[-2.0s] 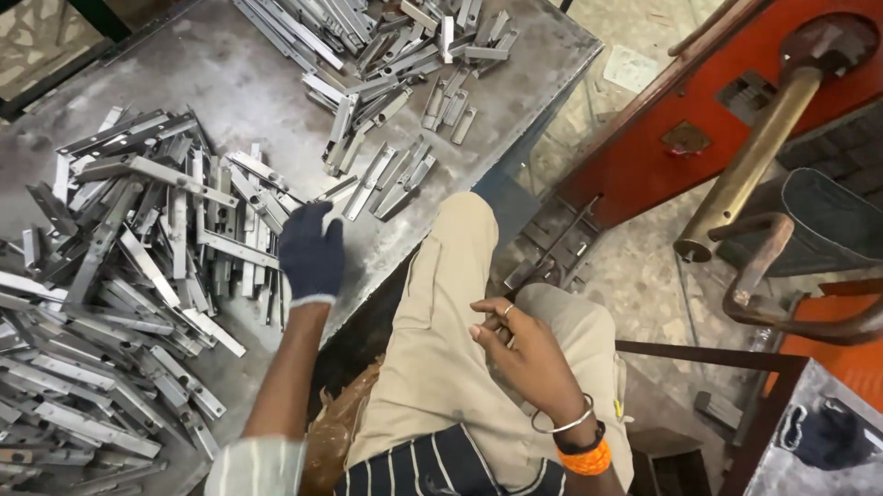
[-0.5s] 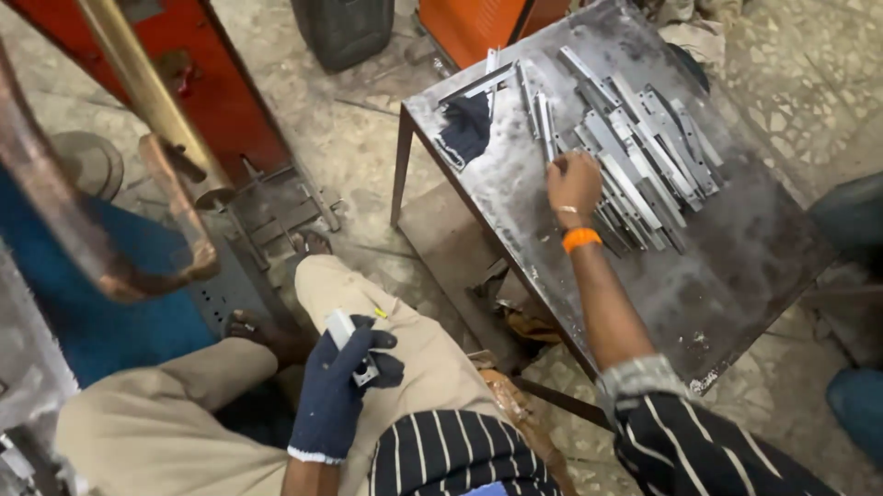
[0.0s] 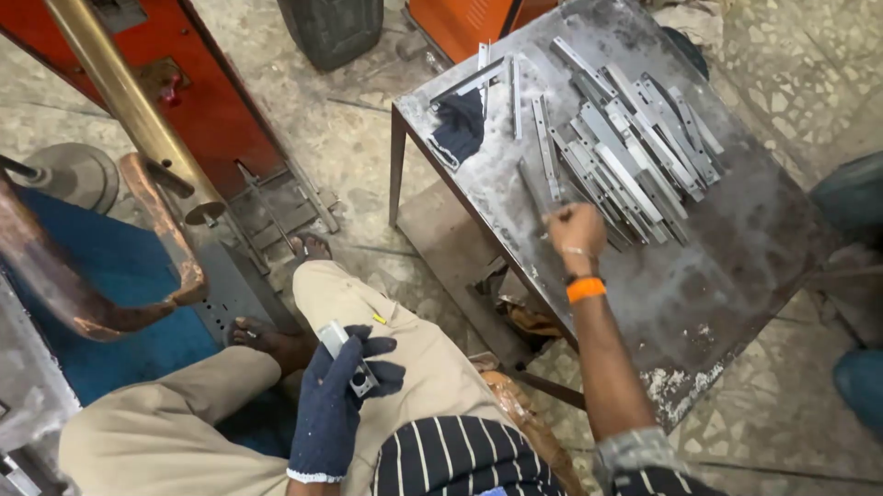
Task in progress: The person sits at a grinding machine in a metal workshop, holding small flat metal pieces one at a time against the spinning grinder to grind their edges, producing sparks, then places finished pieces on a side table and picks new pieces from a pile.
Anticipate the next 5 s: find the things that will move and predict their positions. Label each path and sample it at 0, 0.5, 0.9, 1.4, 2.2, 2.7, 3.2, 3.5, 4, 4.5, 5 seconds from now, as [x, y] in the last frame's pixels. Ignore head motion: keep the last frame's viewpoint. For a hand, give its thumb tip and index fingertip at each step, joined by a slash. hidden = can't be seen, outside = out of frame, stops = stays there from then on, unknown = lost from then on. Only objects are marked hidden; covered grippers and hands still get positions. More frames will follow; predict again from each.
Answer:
short metal channel bracket: [346, 357] [332, 363] [195, 421] [234, 414] [193, 411] [168, 421] [174, 414] [177, 414] [179, 413] hidden hidden
long perforated metal strip: [531, 193] [525, 219] [296, 396] [316, 345] [205, 414] [195, 420] [201, 417] [203, 417] [207, 417] [205, 417] [188, 433]
left hand: [349, 346]/[368, 330] [322, 362]/[339, 335] [211, 409]/[223, 390] [242, 409]/[242, 390] [206, 420]/[226, 390] [195, 438]/[199, 397] [202, 437]/[210, 398] [207, 433]/[215, 398] [202, 439]/[222, 410] [195, 433]/[223, 396] [164, 449]/[201, 403]
right hand: [543, 218]/[555, 219] [538, 241]/[535, 243] [341, 409]/[334, 382] [311, 351]/[301, 336] [227, 434]/[216, 414] [242, 448]/[220, 412] [239, 449]/[222, 413] [241, 449]/[224, 411] [251, 443]/[234, 407] [244, 447]/[229, 411] [240, 463]/[207, 422]

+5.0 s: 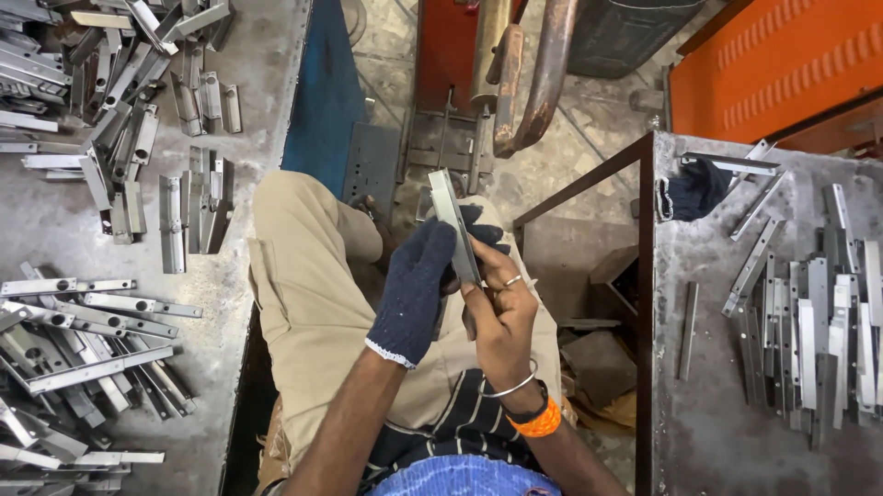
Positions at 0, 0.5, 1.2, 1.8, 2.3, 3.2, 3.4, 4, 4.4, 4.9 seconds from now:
long perforated metal strip: [455, 234] [461, 235] [519, 196] [522, 186] [523, 106] [508, 161] [453, 186] [301, 214] [48, 315] [94, 285]
left hand: [444, 231]/[472, 222] [456, 236]/[478, 226] [519, 188]/[544, 190] [518, 174]/[543, 178] [534, 189]/[509, 115] [482, 236]/[486, 199] [420, 217]/[447, 195] [293, 225]/[293, 219] [31, 345]/[6, 350] [144, 251]/[121, 261]
right hand: [467, 283]/[471, 238] [474, 284]/[480, 244] [532, 241]/[539, 206] [524, 259]/[545, 190] [524, 185]/[539, 124] [508, 244]/[529, 188] [461, 262]/[470, 210] [366, 285]/[369, 256] [320, 315]/[316, 283] [343, 304]/[339, 276]

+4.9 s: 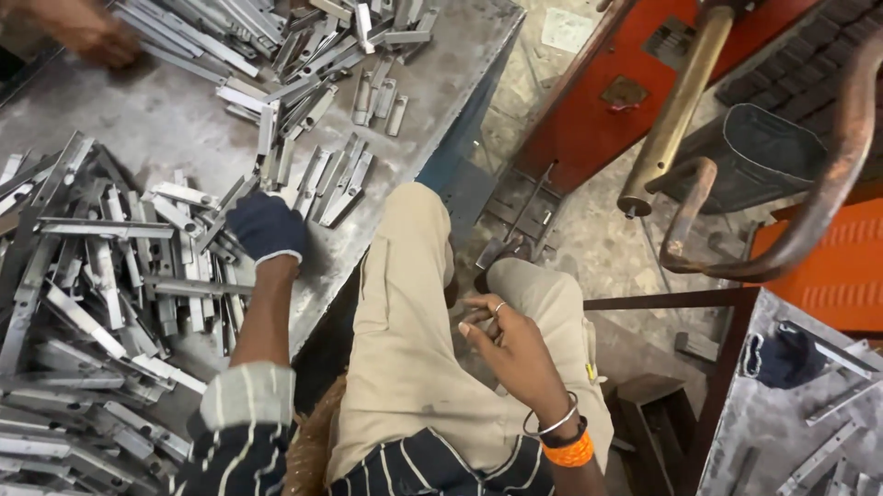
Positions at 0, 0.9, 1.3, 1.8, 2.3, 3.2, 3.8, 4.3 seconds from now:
short metal channel bracket: [309, 183] [562, 349] [544, 342] [527, 331] [512, 306] [548, 276] stops
long perforated metal strip: [745, 473] [745, 473] outside [732, 437] [585, 304] stops
left hand: [295, 209]/[276, 210] [633, 368]/[644, 355] [635, 348]/[648, 363] [606, 339]/[619, 343] [554, 303]/[570, 301] [581, 307]/[594, 302] [589, 309]/[590, 316] [587, 302]/[601, 304]
right hand: [464, 330]/[466, 303] [649, 392]/[634, 389] outside [769, 442]/[764, 442] [616, 348]/[608, 331] [582, 353]/[598, 325] [587, 352]/[605, 328] [586, 359]/[605, 331]

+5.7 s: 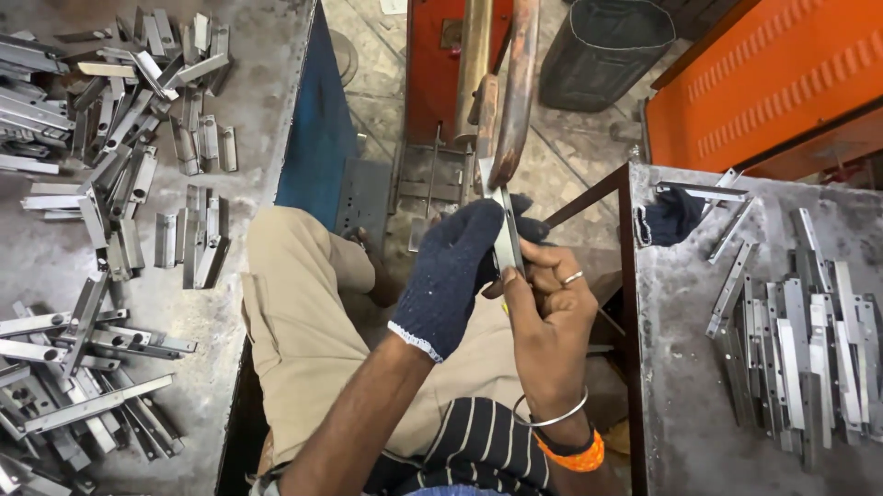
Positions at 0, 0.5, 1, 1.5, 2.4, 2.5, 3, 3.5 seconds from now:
long perforated metal strip: [504, 223] [506, 229] [495, 150] [501, 159] [255, 255] [179, 279] outside outside
left hand: [491, 210]/[516, 222] [492, 210]/[523, 212] [499, 236]/[472, 174] [518, 251]/[480, 177] [276, 261]/[289, 256] [211, 282]/[204, 283] [133, 310]/[108, 299] [181, 278]/[179, 290]
right hand: [508, 274]/[513, 250] [513, 289]/[521, 246] [490, 219]/[509, 182] [494, 230]/[508, 198] [346, 327]/[349, 297] [332, 345]/[328, 310] [296, 330]/[286, 316] [282, 343]/[273, 337]

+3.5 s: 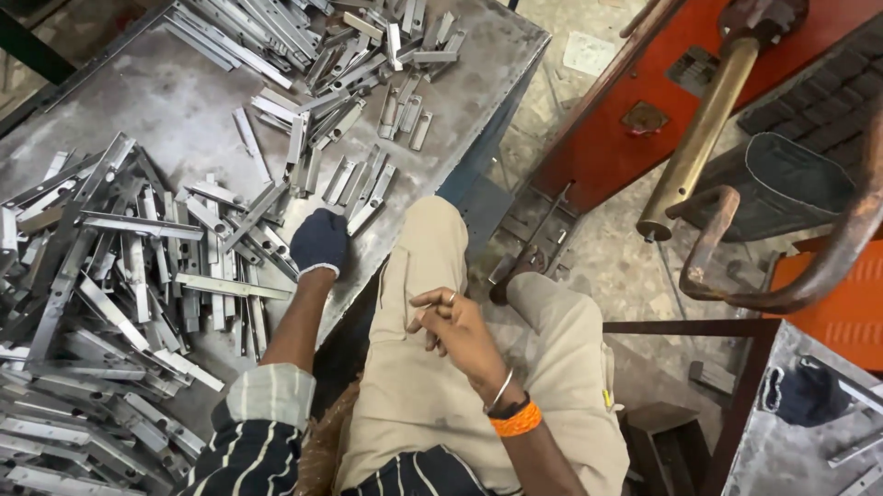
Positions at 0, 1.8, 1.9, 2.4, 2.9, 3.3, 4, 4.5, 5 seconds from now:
short metal channel bracket: hidden [632, 376] [648, 380] [628, 385] [572, 361] [574, 369] [650, 394] [632, 385] [625, 352]
long perforated metal strip: hidden hidden hidden hidden outside outside outside [701, 397] [606, 348]
left hand: [339, 215]/[331, 224] [635, 356]/[649, 369] [641, 360]/[655, 375] [601, 348]/[613, 360] [489, 321]/[504, 331] [506, 318]/[520, 327] [654, 369]/[664, 376] [634, 366]/[646, 370] [619, 346]/[635, 356]
right hand: [421, 316]/[413, 307] outside outside outside outside outside outside [698, 424]/[729, 407] [629, 396]/[629, 373]

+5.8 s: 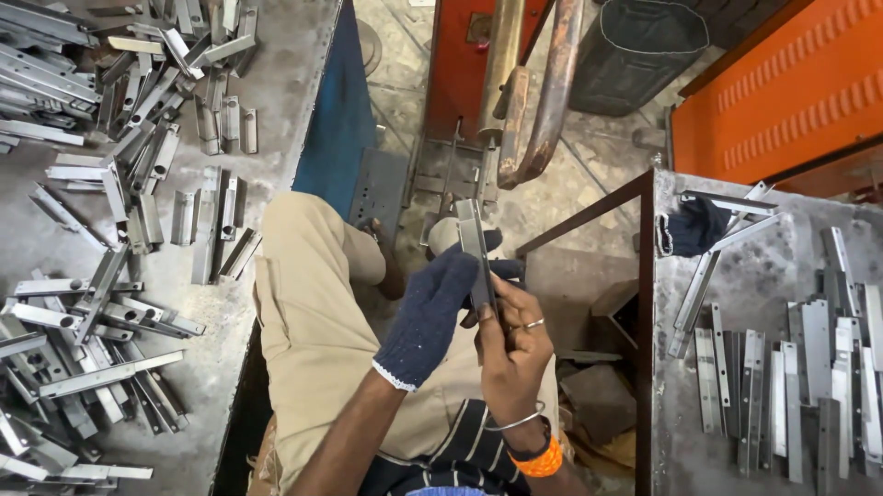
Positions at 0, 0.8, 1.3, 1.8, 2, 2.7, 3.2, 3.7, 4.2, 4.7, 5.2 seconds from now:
long perforated metal strip: [477, 259] [485, 259] [485, 261] [478, 260] [476, 260] [512, 237] [521, 209] [515, 203] [522, 142] [520, 198] [352, 225]
left hand: [466, 267]/[477, 269] [466, 273]/[477, 269] [473, 269]/[487, 270] [467, 250]/[498, 250] [465, 250]/[497, 251] [501, 238]/[522, 249] [512, 194]/[548, 207] [509, 193]/[518, 185] [516, 214]/[501, 149] [519, 261]/[504, 201] [340, 240]/[360, 228]
right hand: [485, 310]/[493, 277] [489, 310]/[498, 280] [488, 312]/[497, 281] [479, 321]/[490, 274] [477, 325]/[489, 275] [511, 290]/[523, 263] [519, 258]/[529, 228] [509, 268]/[533, 211] [515, 211]/[534, 166] [512, 252]/[531, 209] [372, 286]/[376, 257]

